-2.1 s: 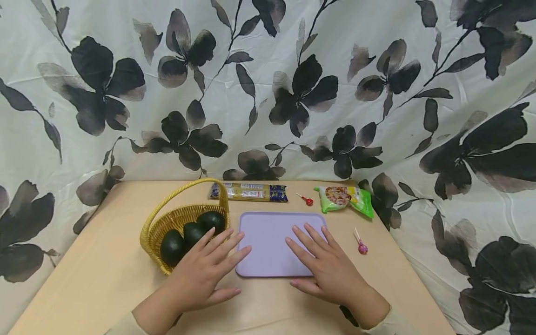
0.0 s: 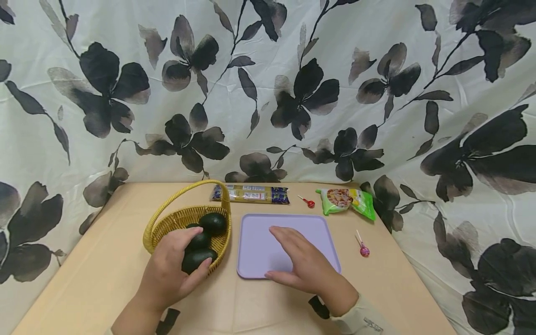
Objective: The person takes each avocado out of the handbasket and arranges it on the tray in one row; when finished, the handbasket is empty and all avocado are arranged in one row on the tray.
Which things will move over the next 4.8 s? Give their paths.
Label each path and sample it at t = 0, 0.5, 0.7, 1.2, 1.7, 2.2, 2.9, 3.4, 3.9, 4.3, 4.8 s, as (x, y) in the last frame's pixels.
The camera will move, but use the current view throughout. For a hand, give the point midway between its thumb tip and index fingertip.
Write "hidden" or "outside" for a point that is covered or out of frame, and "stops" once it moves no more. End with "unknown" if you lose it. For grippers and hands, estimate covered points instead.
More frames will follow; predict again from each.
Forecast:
left hand: (200, 246) (183, 240) (177, 236) (164, 233) (154, 230) (149, 231) (146, 236) (145, 239) (144, 241) stops
right hand: (267, 253) (259, 249) (255, 247) (249, 241) (244, 234) (235, 231) (224, 228) (217, 230) (212, 229) (206, 231) (200, 235)

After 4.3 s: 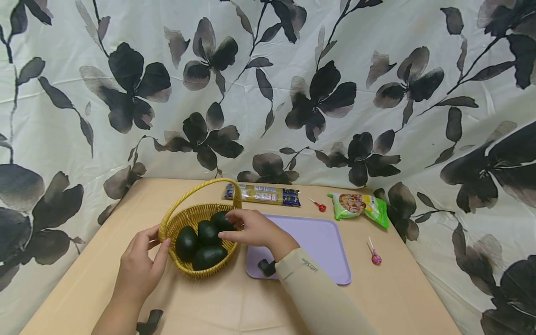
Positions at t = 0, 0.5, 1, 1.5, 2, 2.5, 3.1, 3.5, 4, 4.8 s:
dark green avocado: (209, 257) (209, 257) (209, 257) (209, 257) (209, 257) (208, 258) (208, 256) (210, 250) (213, 239) (216, 230)
right hand: (218, 228) (212, 231) (209, 238) (204, 242) (206, 248) (203, 252) (202, 258) (200, 249) (201, 238) (204, 229)

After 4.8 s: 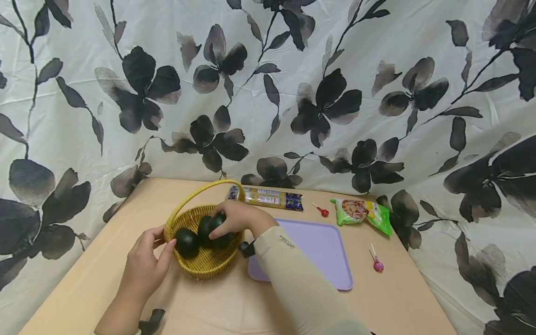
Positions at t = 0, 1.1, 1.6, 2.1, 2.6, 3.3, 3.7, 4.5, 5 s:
dark green avocado: (220, 231) (230, 225) (238, 222) (247, 222) (253, 225) (258, 228) (260, 233) (260, 241) (260, 245)
right hand: (209, 229) (225, 226) (232, 221) (238, 218) (242, 217) (248, 224) (251, 230) (253, 237) (254, 237)

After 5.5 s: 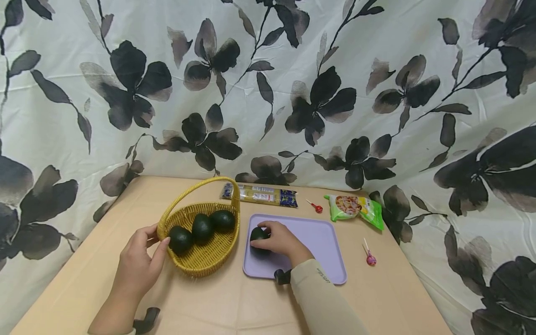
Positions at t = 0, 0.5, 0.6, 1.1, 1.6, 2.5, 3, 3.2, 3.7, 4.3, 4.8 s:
right hand: (251, 235) (247, 234) (248, 233) (252, 231) (252, 224) (242, 214) (236, 211) (234, 211) (227, 211) (219, 212) (214, 214)

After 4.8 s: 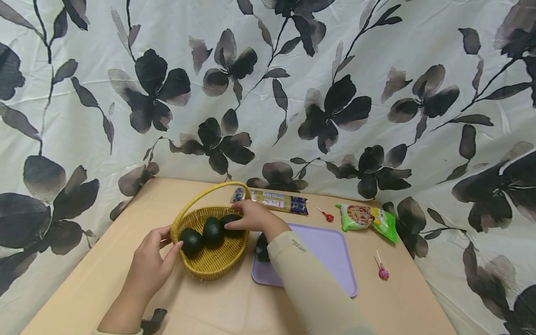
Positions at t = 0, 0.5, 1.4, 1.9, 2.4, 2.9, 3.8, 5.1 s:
right hand: (225, 217) (220, 221) (221, 219) (223, 228) (224, 228) (225, 231) (214, 219) (221, 218)

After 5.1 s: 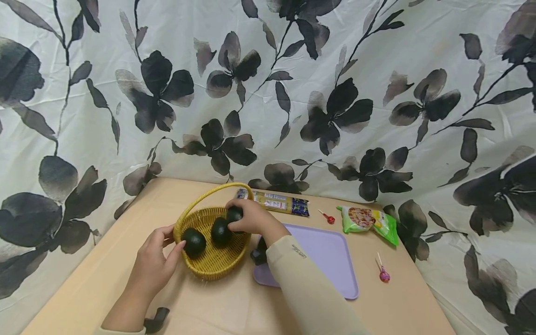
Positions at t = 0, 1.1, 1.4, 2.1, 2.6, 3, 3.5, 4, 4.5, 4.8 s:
dark green avocado: (235, 217) (252, 219) (255, 221) (267, 220) (276, 223) (282, 226) (287, 233) (290, 240) (290, 245) (289, 248)
right hand: (224, 218) (240, 221) (244, 221) (257, 217) (266, 218) (272, 220) (278, 226) (282, 233) (282, 239) (282, 241)

